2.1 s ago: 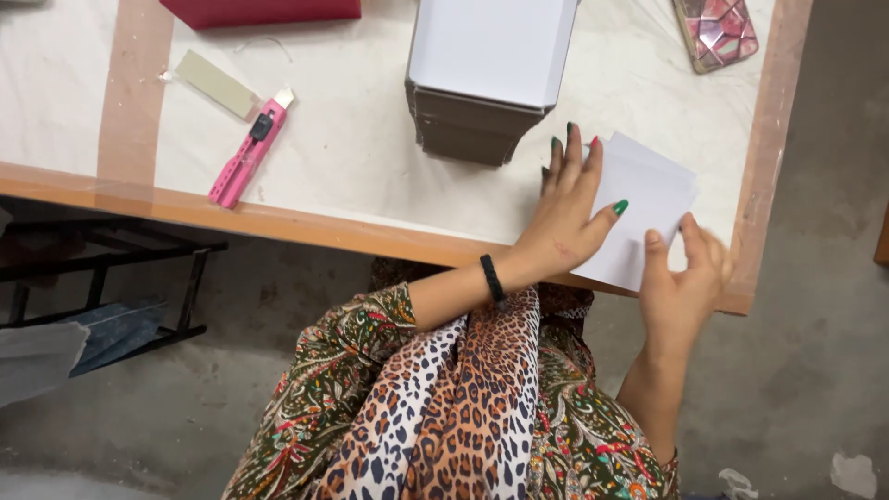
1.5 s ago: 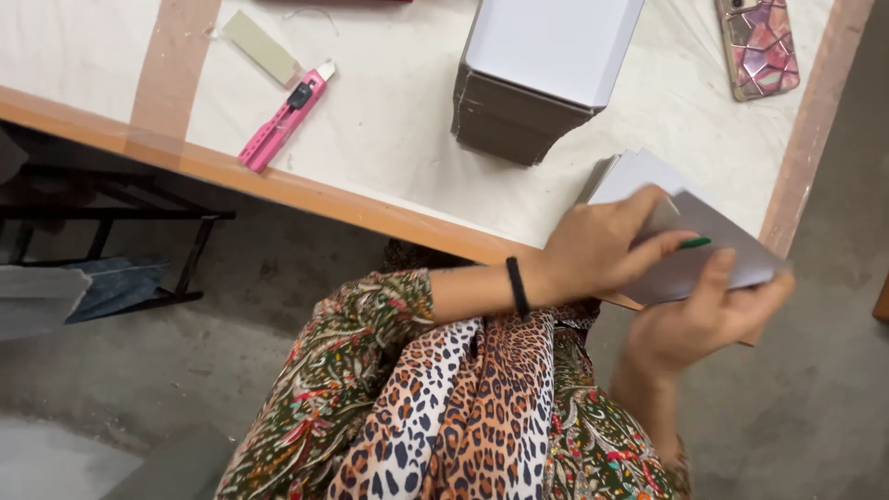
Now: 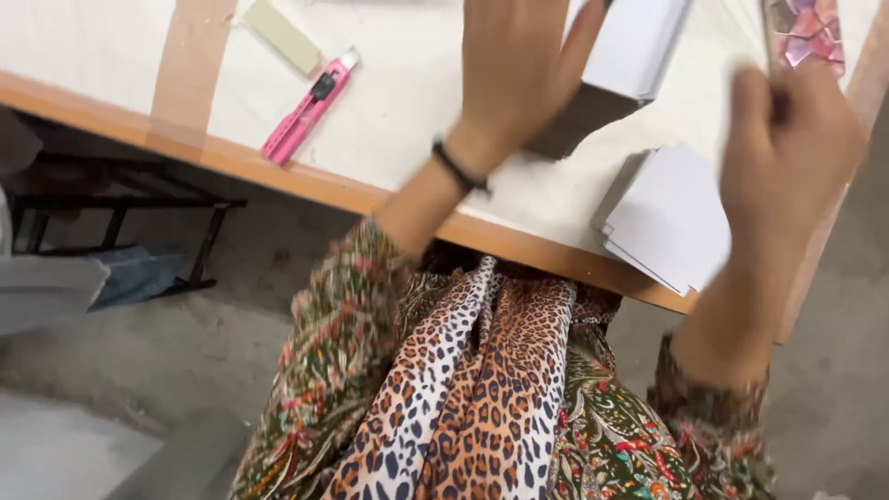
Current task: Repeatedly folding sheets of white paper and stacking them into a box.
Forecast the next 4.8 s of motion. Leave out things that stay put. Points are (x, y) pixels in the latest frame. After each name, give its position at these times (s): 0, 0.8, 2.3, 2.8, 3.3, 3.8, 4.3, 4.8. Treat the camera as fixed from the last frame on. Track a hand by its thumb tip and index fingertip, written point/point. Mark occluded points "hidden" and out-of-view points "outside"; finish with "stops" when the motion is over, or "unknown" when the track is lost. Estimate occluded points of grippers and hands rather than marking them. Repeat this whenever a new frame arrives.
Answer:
white paper sheet: (670, 215) (702, 274) (631, 30) (592, 36) (592, 36) (592, 36) hidden hidden
white paper sheet: hidden (722, 194) (722, 194) (722, 194) (808, 279) (742, 257) (632, 22) (618, 29)
right hand: (752, 101)/(757, 130) (793, 288)/(755, 277) (740, 1)/(733, 29) (728, 263)/(767, 242) (736, 300)/(755, 258) (757, 241)/(785, 210) outside/(720, 20) (744, 41)/(740, 59)

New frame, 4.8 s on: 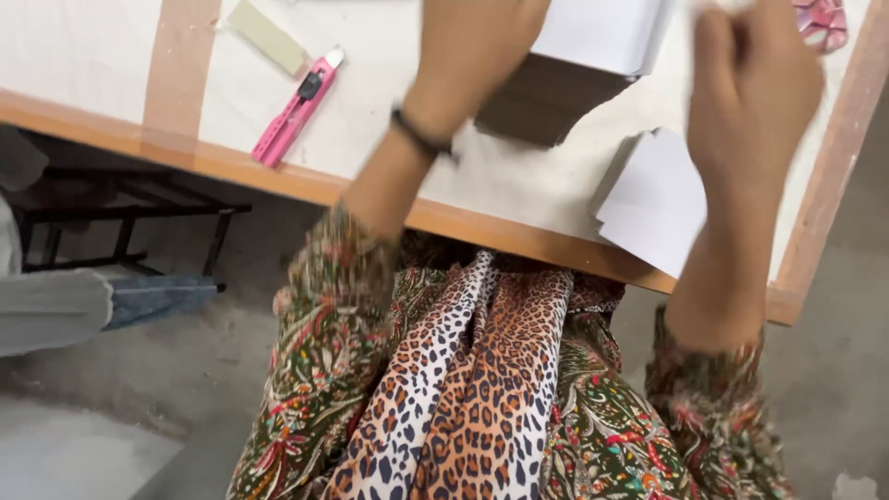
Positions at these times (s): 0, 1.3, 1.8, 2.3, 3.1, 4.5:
white paper sheet: (658, 201) (658, 198) (630, 122) (598, 36) (598, 36) hidden
white paper sheet: hidden (657, 205) (657, 205) (657, 205) (751, 257) (616, 36)
right hand: (717, 38)/(716, 55) (715, 185)/(713, 192) unknown

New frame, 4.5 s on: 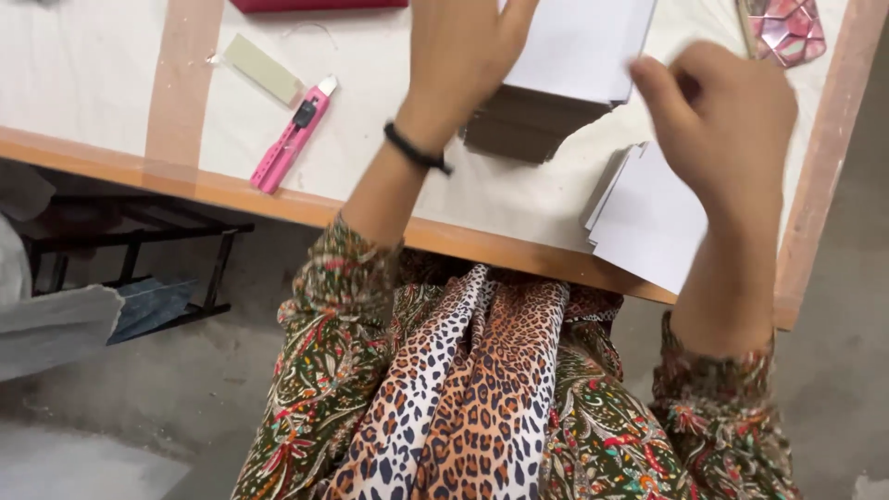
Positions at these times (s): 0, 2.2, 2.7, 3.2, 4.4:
white paper sheet: (653, 219) (531, 48) (541, 49) (541, 49) hidden
white paper sheet: hidden (644, 197) (644, 197) (719, 197) (607, 64)
right hand: (670, 70)/(687, 99) outside/(580, 21) (657, 236)/(720, 222) (703, 230)/(751, 210) (678, 100)/(720, 36)

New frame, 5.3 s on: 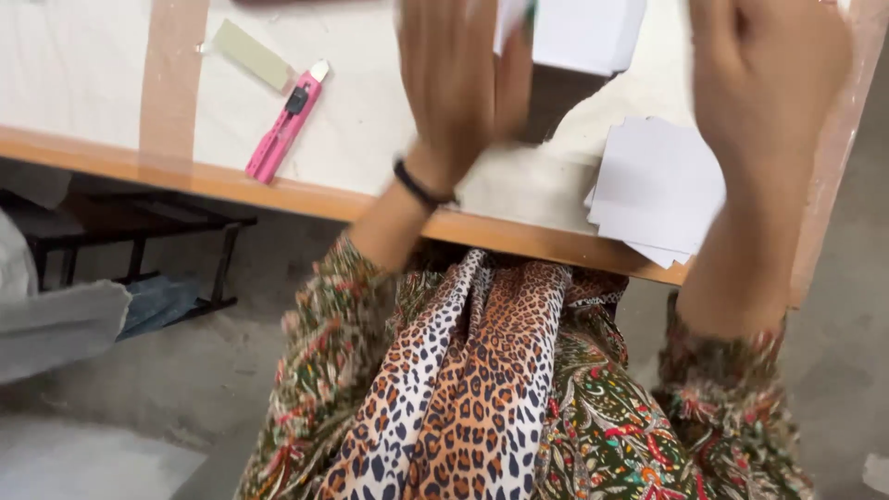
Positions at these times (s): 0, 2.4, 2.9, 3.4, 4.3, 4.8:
white paper sheet: (658, 187) (561, 23) (538, 39) (514, 55) (514, 55) hidden
white paper sheet: hidden (608, 212) (608, 212) (608, 212) (643, 230) (574, 70)
left hand: (518, 16)/outside outside unknown
right hand: (728, 25)/(723, 68) (614, 26)/(628, 5) (567, 113)/(647, 8) (644, 243)/(705, 216) (646, 240)/(793, 201) (603, 105)/(673, 67)

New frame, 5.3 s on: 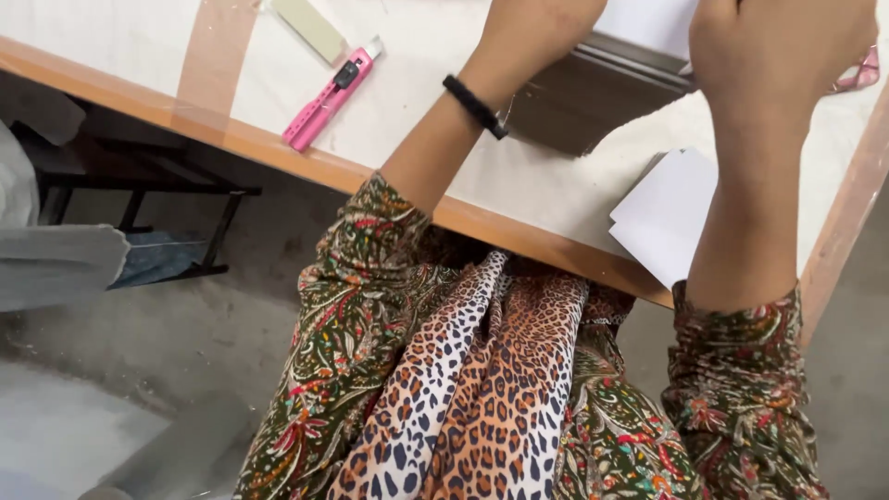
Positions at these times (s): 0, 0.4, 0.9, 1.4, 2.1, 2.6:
white paper sheet: (646, 25) (596, 56) (596, 56) (596, 56) hidden hidden
white paper sheet: (670, 215) (670, 215) (758, 257) (730, 288) (623, 61) (656, 55)
left hand: outside/(572, 7) (641, 101)/(635, 64) (690, 272)/(690, 175) (671, 238)/(699, 158) unknown
right hand: outside/(747, 1) (828, 101)/(809, 123) (757, 286)/(775, 265) (778, 284)/(846, 256) outside/(749, 1) (775, 14)/(776, 29)

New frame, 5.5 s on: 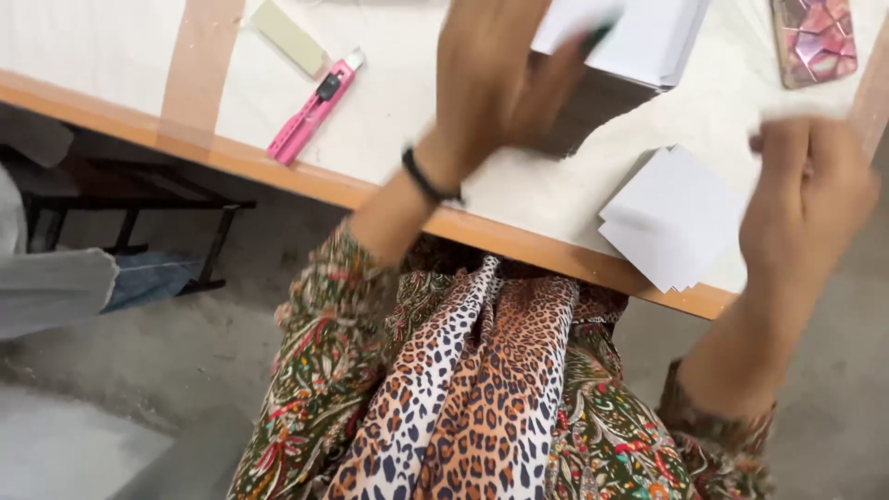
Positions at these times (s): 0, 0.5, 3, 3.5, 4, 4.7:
white paper sheet: (670, 217) (670, 217) (624, 3) (618, 27) stops
left hand: (581, 30)/outside (659, 237)/(647, 153) unknown
right hand: (791, 122)/(773, 132) (698, 254)/(752, 234) outside (662, 46)/outside (691, 86)/(759, 0) (701, 267)/(734, 239)

